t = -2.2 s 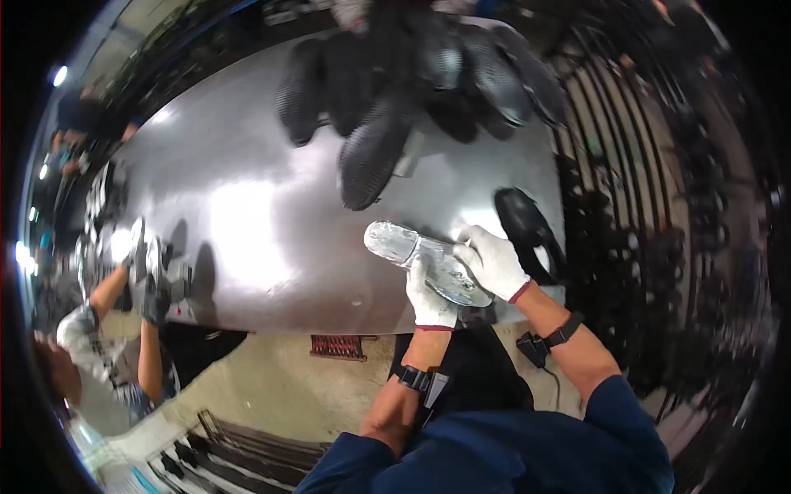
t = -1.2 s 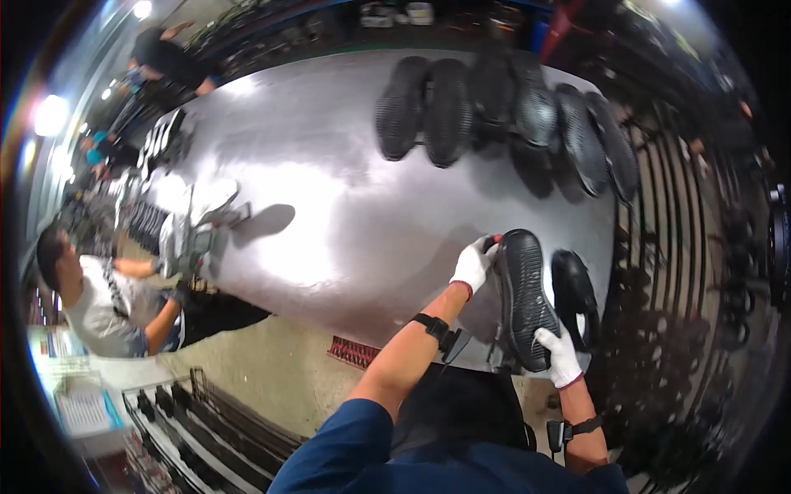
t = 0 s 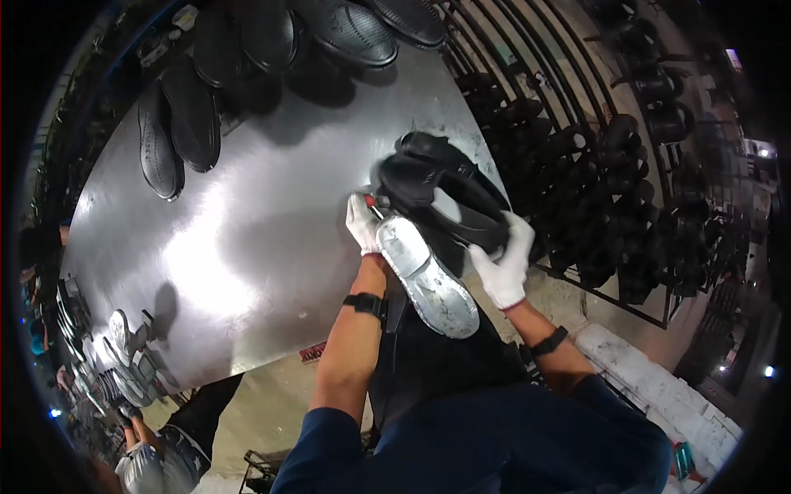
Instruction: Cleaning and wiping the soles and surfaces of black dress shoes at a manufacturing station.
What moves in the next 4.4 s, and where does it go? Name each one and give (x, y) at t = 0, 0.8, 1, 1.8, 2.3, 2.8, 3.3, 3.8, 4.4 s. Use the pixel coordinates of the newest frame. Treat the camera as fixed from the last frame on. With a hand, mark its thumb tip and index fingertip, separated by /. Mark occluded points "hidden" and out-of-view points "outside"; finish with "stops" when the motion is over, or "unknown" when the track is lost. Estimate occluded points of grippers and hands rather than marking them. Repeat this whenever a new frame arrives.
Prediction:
black dress shoe: (455, 163) (441, 161) (441, 153) (491, 77) hidden hidden hidden hidden hidden
black dress shoe: (442, 204) (412, 197) (414, 193) (471, 83) hidden hidden hidden hidden hidden
black dress shoe: (408, 17) (408, 17) (408, 17) (389, 12) (377, 8) (403, 221) (420, 281) (469, 180) (464, 173)
silver metal shoe last: (426, 277) (172, 301) (122, 313) stops
silver metal shoe last: hidden hidden hidden hidden hidden hidden (406, 231) (423, 273) (272, 239)
left hand: (366, 197)/(366, 188) (197, 287)/(209, 264) (191, 285)/(199, 265) (311, 221)/(321, 220) (320, 227)/(319, 224) (353, 162)/(368, 165) (385, 209)/(379, 191) (363, 185)/(370, 176) (239, 247)/(256, 223)
right hand: (477, 252)/(501, 219) (446, 202)/(451, 196) (446, 193)/(450, 193) (486, 78)/(490, 83) (393, 28)/(384, 31) (426, 270)/(425, 240) (407, 303)/(419, 257) (498, 229)/(528, 205) (367, 128)/(387, 101)

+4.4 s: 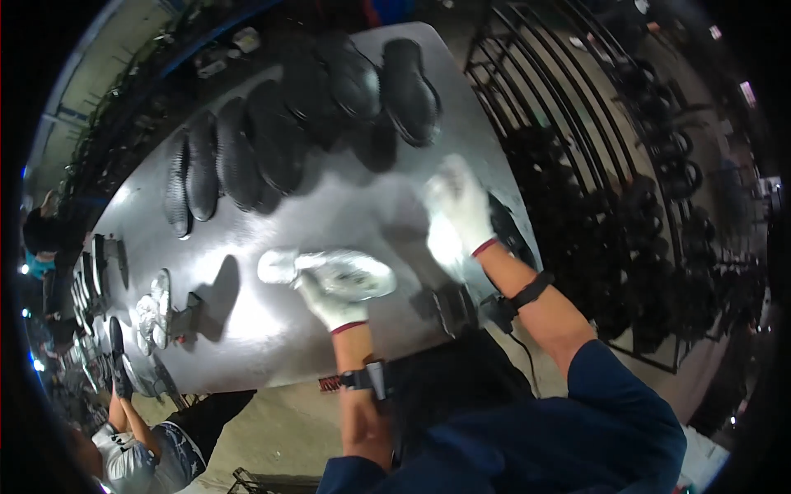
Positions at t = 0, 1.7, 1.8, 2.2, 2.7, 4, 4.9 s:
black dress shoe: (509, 235) (509, 235) (509, 235) (503, 229) (486, 209) hidden hidden
black dress shoe: (409, 91) (556, 285) (484, 250) (461, 247) (457, 238) hidden hidden
black dress shoe: (277, 138) (277, 138) (277, 138) (277, 138) (277, 138) (277, 138) (423, 252)
silver metal shoe last: (328, 272) (175, 313) stops
silver metal shoe last: hidden (460, 325) (446, 321) (463, 323) (318, 301) (197, 317) (197, 317)
left hand: (296, 273)/(312, 254) (407, 239)/(407, 226) (404, 239)/(404, 231) (436, 305)/(423, 287) (274, 311)/(286, 285) (333, 300)/(345, 301) (353, 238)/(361, 227)
right hand: (429, 184)/(445, 162) (543, 317)/(588, 299) (508, 304)/(540, 275) (489, 260)/(510, 248) (484, 244)/(489, 244) (512, 164)/(511, 156) (455, 258)/(445, 241)

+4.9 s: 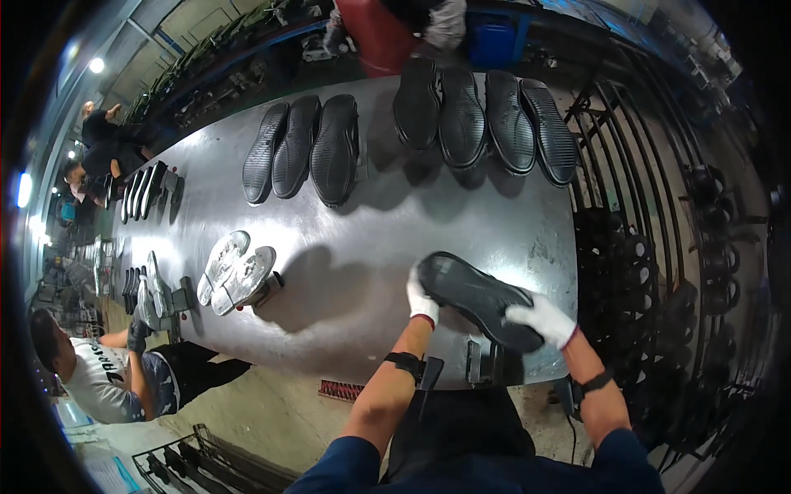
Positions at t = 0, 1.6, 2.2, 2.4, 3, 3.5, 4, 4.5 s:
black dress shoe: (480, 300) (526, 292) (526, 292) (526, 292) (526, 292) (526, 292) (526, 292) (528, 279)
black dress shoe: (335, 149) (335, 149) (335, 149) (333, 152) (485, 338) (483, 344) (563, 359) (497, 296)
silver metal shoe last: hidden (493, 368) (266, 311) (263, 301) stops
left hand: (415, 264)/(426, 257) (471, 308)/(479, 304) (251, 316)/(264, 292) (239, 327)/(251, 301) (451, 273)/(461, 271) (478, 302)/(476, 289) (467, 290)/(466, 278) (487, 368)/(482, 347)
right hand: (507, 315)/(501, 297) (529, 373)/(541, 357) (349, 170)/(357, 170) (326, 155)/(331, 165) (496, 366)/(503, 338) (476, 365)/(502, 331) (570, 393)/(609, 380) (524, 328)/(548, 302)

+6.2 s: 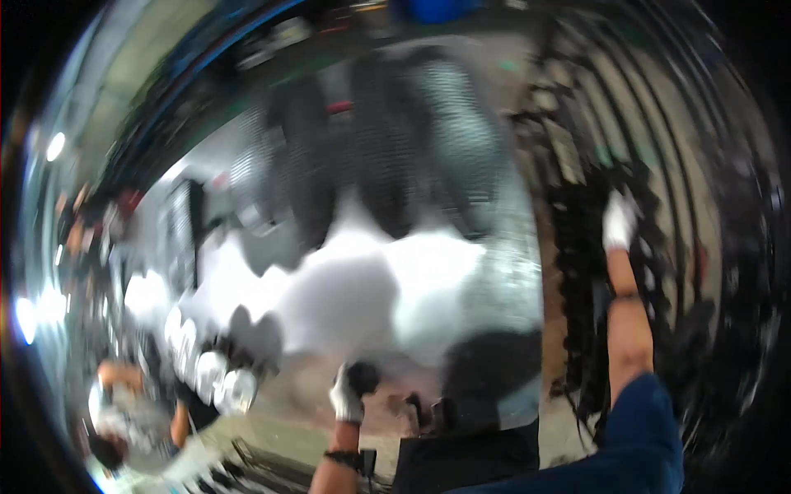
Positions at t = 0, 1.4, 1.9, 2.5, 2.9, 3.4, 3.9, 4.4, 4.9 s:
black dress shoe: hidden (446, 392) (446, 391) (444, 483) (524, 411) (500, 357) stops
black dress shoe: (190, 236) (190, 236) (190, 236) (190, 236) (190, 236) (190, 236) (190, 236) (196, 254) (410, 385)
silver metal shoe last: hidden hidden hidden outside (428, 460) (312, 471) (174, 366) stops
left hand: (340, 367)/(354, 364) (424, 319)/(428, 310) (425, 307)/(420, 308) (419, 438)/(413, 419) (411, 339)/(424, 325) (412, 383)/(423, 365) (238, 333)/(235, 327) (208, 256)/(224, 246) (369, 307)/(381, 300)
right hand: (615, 188)/(617, 184) (440, 446)/(457, 406) (430, 442)/(465, 406) (433, 493)/outside (516, 459)/(552, 466) (438, 406)/(443, 384) (460, 342)/(460, 330) (426, 354)/(430, 333) (431, 431)/(447, 387)

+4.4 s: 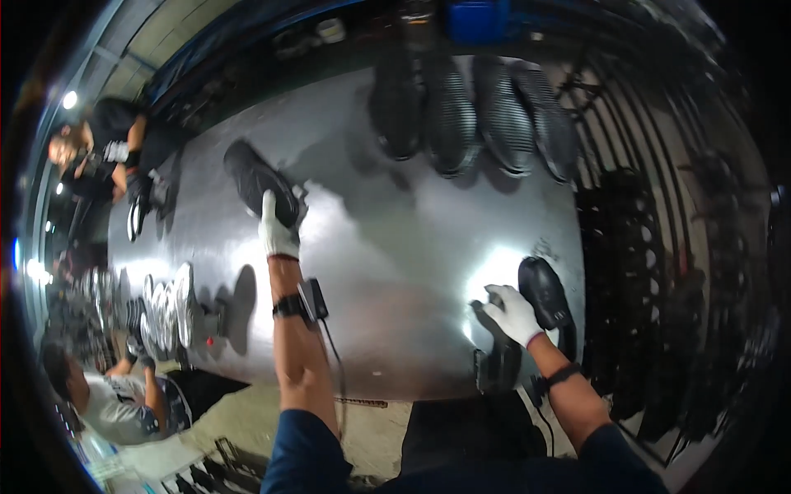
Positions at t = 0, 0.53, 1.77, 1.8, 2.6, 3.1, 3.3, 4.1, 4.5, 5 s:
black dress shoe: (546, 300) (546, 300) (546, 300) (546, 300) (552, 262) (645, 253) (684, 242) hidden hidden hidden
black dress shoe: (261, 183) (484, 331) (542, 326) (541, 318) (519, 292) (615, 254) (668, 228) hidden hidden hidden
black dress shoe: (449, 115) (449, 115) (449, 115) (449, 115) (449, 115) (449, 115) (449, 115) (453, 113) (506, 278) (497, 364)
silver metal shoe last: hidden hidden (488, 369) (498, 371) (340, 315) hidden hidden hidden hidden hidden
left hand: (269, 191)/(284, 187) (422, 272)/(431, 267) (479, 284)/(483, 282) (479, 289)/(481, 288) (289, 308)/(309, 289) (303, 295)/(319, 284) (362, 297)/(372, 297) (391, 302)/(390, 298) (441, 253)/(428, 246) (489, 301)/(476, 301)
right hand: (488, 307)/(489, 290) (515, 367)/(517, 330) (549, 388)/(579, 361) (538, 386)/(561, 355) (543, 299)/(549, 296) (619, 274)/(619, 277) (681, 235)/(677, 241) (457, 116)/(453, 129) (528, 298)/(519, 283) (514, 406)/(534, 368)

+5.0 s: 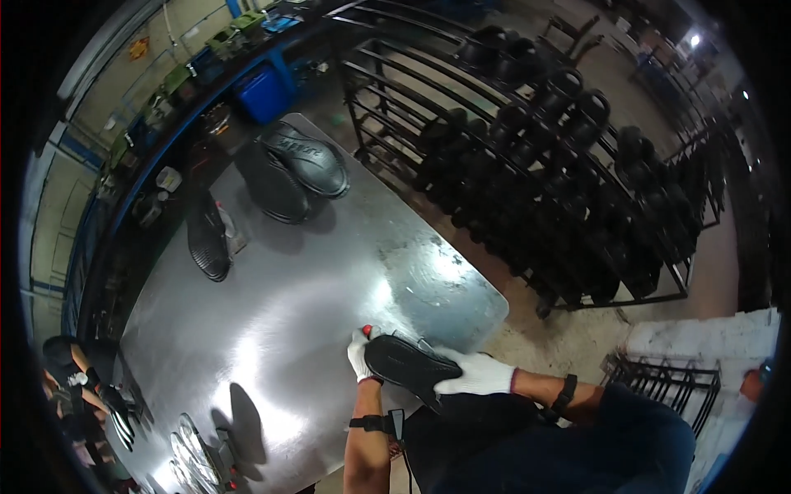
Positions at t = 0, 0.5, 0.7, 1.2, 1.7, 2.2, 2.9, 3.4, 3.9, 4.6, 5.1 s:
black dress shoe: (414, 368) (493, 405) (485, 337) (403, 286) (403, 286) (403, 286) (403, 286) (403, 286) (403, 286) (388, 259) (410, 219)
black dress shoe: (208, 235) (208, 235) (208, 235) (208, 235) (208, 235) (227, 273) (386, 356) (510, 385) (382, 310) (381, 300) (389, 260)
silver metal shoe last: hidden (429, 385) (421, 387) (401, 373) (244, 447) (215, 460) (215, 460) (215, 460) (215, 460) (215, 460) hidden
silver metal shoe last: hidden hidden hidden hidden hidden hidden hidden (424, 384) (427, 375) (261, 441) (229, 457)
left hand: (374, 327)/(369, 334) (419, 390)/(404, 378) (339, 336)/(328, 324) (402, 372)/(398, 357) (236, 461)/(236, 442) (292, 390)/(282, 386) (360, 327)/(358, 330) (381, 387)/(364, 373) (365, 348)/(362, 335) (243, 462)/(245, 441) (255, 432)/(258, 419)
right hand: (439, 393)/(438, 348) (513, 432)/(503, 415) (487, 353)/(514, 328) (435, 373)/(425, 355) (220, 270)/(246, 262) (228, 276)/(243, 275) (377, 387)/(369, 332) (522, 409)/(521, 402) (437, 339)/(433, 301) (405, 293)/(415, 286) (415, 262)/(422, 260)

